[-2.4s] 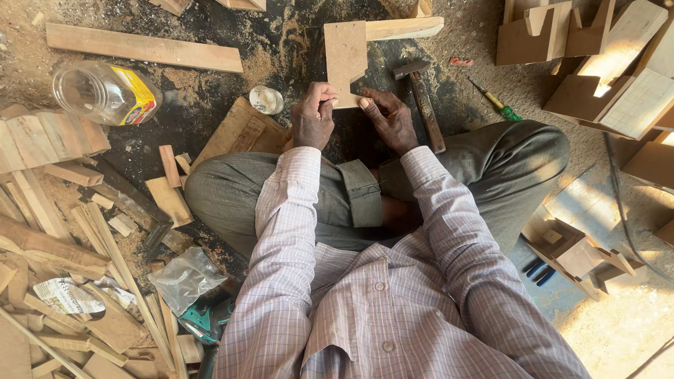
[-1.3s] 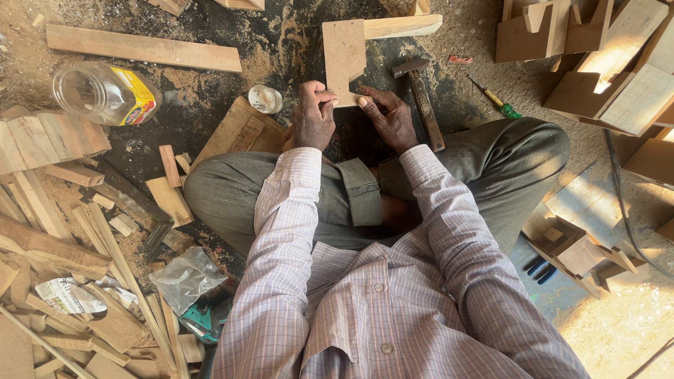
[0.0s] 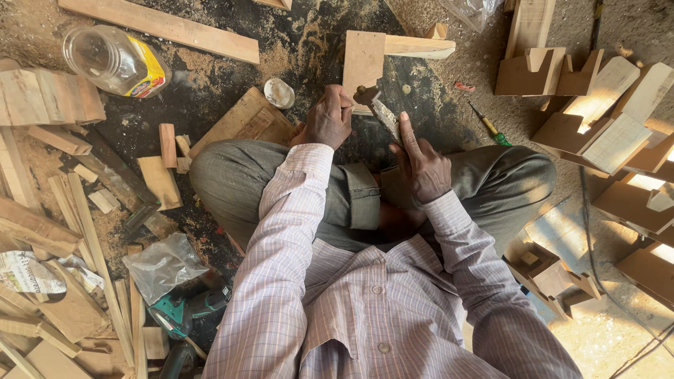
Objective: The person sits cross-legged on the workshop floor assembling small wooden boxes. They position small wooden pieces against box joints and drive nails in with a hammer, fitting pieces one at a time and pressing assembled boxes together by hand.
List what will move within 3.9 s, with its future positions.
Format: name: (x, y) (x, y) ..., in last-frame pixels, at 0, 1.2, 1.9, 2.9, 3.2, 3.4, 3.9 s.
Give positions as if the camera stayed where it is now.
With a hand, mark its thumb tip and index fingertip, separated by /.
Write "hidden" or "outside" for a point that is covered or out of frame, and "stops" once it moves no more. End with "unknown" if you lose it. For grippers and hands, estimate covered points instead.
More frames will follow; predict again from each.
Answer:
hammer with wooden handle: (385, 116) (371, 117) (368, 115) (384, 112) (411, 84) (405, 76) (406, 69)
left hand: (349, 106)/(342, 95) (348, 105)/(339, 93) (340, 117)/(337, 99) (337, 115)/(339, 94) (338, 109)/(348, 94) (339, 100)/(357, 89) (347, 98)/(366, 87)
right hand: (391, 147)/(402, 115) (387, 146)/(393, 114) (386, 146)/(390, 115) (389, 141)/(408, 107) (391, 116)/(409, 103) (386, 107)/(403, 94) (387, 101)/(405, 89)

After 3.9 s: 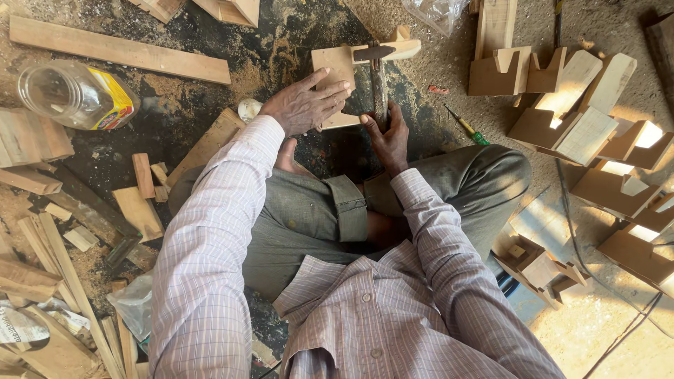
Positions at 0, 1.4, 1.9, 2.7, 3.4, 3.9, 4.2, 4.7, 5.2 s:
hammer with wooden handle: (378, 83) (385, 78) (377, 77) (375, 75) (381, 76) (393, 95) (387, 108) (371, 112) (390, 110)
notched wooden box with long back: (339, 76) (315, 69) (316, 68) (315, 69) (313, 69) (311, 70) (308, 71) stops
left hand: (322, 115)/(341, 102) (354, 119)/(339, 79) (354, 118)/(340, 78) (349, 116)/(341, 80) (346, 113)/(341, 77) (344, 109)/(340, 77) (348, 112)/(335, 80) stops
right hand: (363, 116)/(379, 102) (369, 107)/(384, 98) (361, 104)/(374, 95) (358, 103)/(371, 95) (375, 102)/(383, 96) (390, 126)/(413, 100) (389, 141)/(402, 112) (386, 149)/(391, 119) (396, 142)/(403, 115)

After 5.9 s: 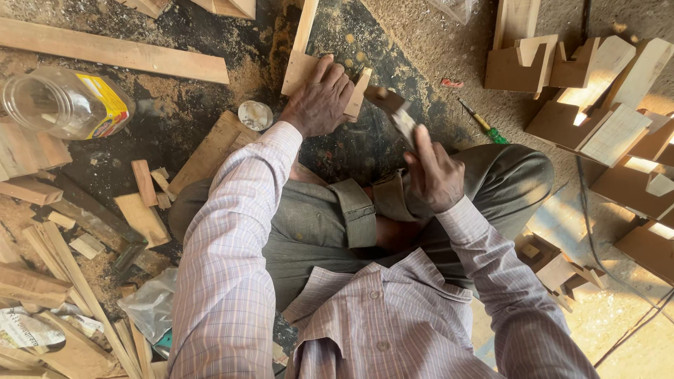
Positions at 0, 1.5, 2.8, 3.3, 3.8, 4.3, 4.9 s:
hammer with wooden handle: (402, 121) (454, 117) (451, 124) (416, 145) (404, 157) (405, 156) (421, 133)
left hand: (355, 117)/(341, 84) (374, 106)/(353, 89) (196, 133)/(202, 157) (166, 270)/(158, 264) (167, 289)/(158, 287) (153, 282)/(145, 283) (122, 252)/(113, 248)
right hand: (407, 156)/(419, 131) (448, 154)/(474, 124) (440, 157)/(472, 131) (405, 179)/(424, 155) (393, 195)/(411, 167) (396, 194)/(414, 164) (413, 165)/(430, 153)

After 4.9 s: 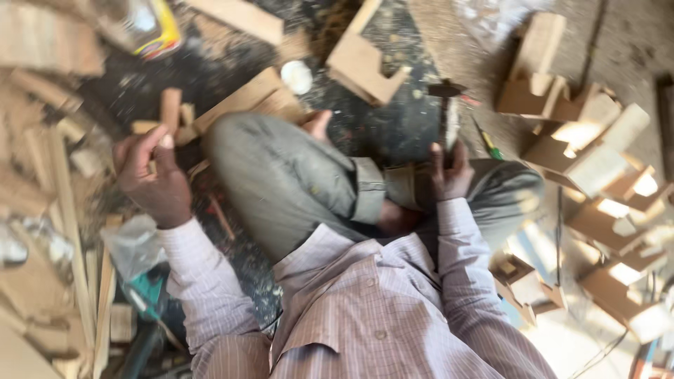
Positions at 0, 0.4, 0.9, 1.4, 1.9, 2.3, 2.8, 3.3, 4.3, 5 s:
hammer with wooden handle: (449, 119) (467, 112) (476, 102) (476, 100) (469, 94) (444, 79) (450, 75) (448, 74) (451, 74) (434, 81)
left hand: (171, 136)/(166, 127) (415, 66)/(423, 60) (408, 66)/(410, 56) (410, 66)/(412, 55) (415, 66)/(411, 58) (412, 67)/(409, 59) (408, 70)/(406, 60) stops
right hand: (435, 146)/(451, 141) (454, 138)/(471, 128) (463, 125)/(475, 117) (464, 123)/(476, 116) (458, 123)/(486, 101) (443, 113)/(464, 81) (446, 111)/(467, 80) (445, 112)/(467, 81) (446, 109)/(467, 78) (439, 117)/(456, 86)

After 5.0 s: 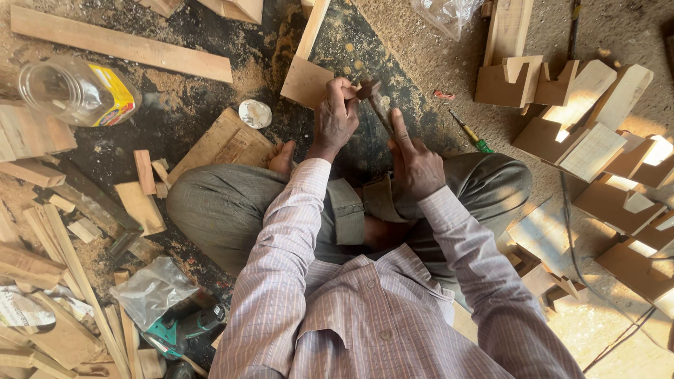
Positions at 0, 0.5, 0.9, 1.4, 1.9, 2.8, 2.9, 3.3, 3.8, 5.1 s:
hammer with wooden handle: (379, 109) (391, 110) (386, 107) (387, 103) (410, 102) (380, 111) (390, 105) (378, 111) (419, 116) (402, 121)
notched wooden box with long back: (315, 82) (314, 81) (313, 80) (314, 79) (315, 78) (315, 77) (314, 77) (315, 76) outside outside
notched wooden box with long back: (518, 73) (518, 73) (518, 73) (518, 73) (518, 73) (518, 73) (518, 73) (518, 73) (518, 73) (475, 106)
left hand: (355, 96)/(347, 84) (361, 108)/(347, 93) (358, 108)/(345, 98) (359, 102)/(349, 100) (359, 103)/(349, 102) (360, 101)/(349, 98) (360, 102)/(349, 99) (362, 102)/(350, 98) outside (312, 81)/(297, 60)
right hand: (393, 145)/(403, 112) (400, 147)/(412, 117) (395, 144)/(402, 113) (398, 141)/(407, 107) (408, 142)/(426, 112) (392, 149)/(394, 121) (392, 145)/(400, 116) (396, 151)/(398, 120) (421, 148)/(449, 124) (510, 130)/(519, 125)

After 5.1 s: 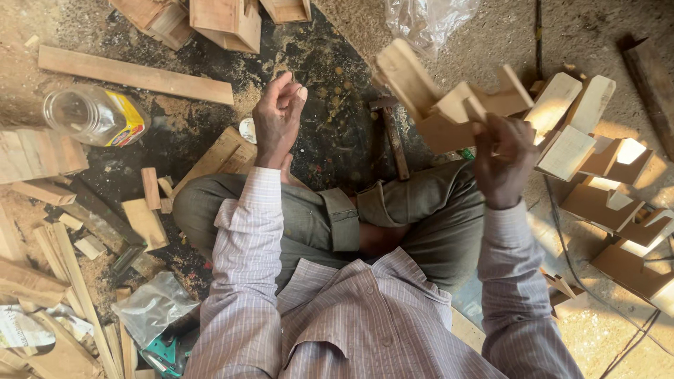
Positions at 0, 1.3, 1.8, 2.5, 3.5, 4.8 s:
notched wooden box with long back: (448, 108) (320, 138) (333, 142) (338, 135) stops
flat rectangular wooden piece: (459, 103) (358, 141) (167, 123) (162, 113) (166, 112) (241, 175)
left hand: (302, 92)/(289, 75) (341, 137)/(337, 132) (144, 146)/(150, 136) (143, 136)/(155, 130) (153, 134)/(155, 126) (238, 204)/(216, 206)
right hand: (477, 124)/(485, 120) (371, 169)/(382, 137) (279, 171)/(276, 143) (238, 151)/(238, 126) (252, 148)/(253, 126) (274, 184)/(249, 165)

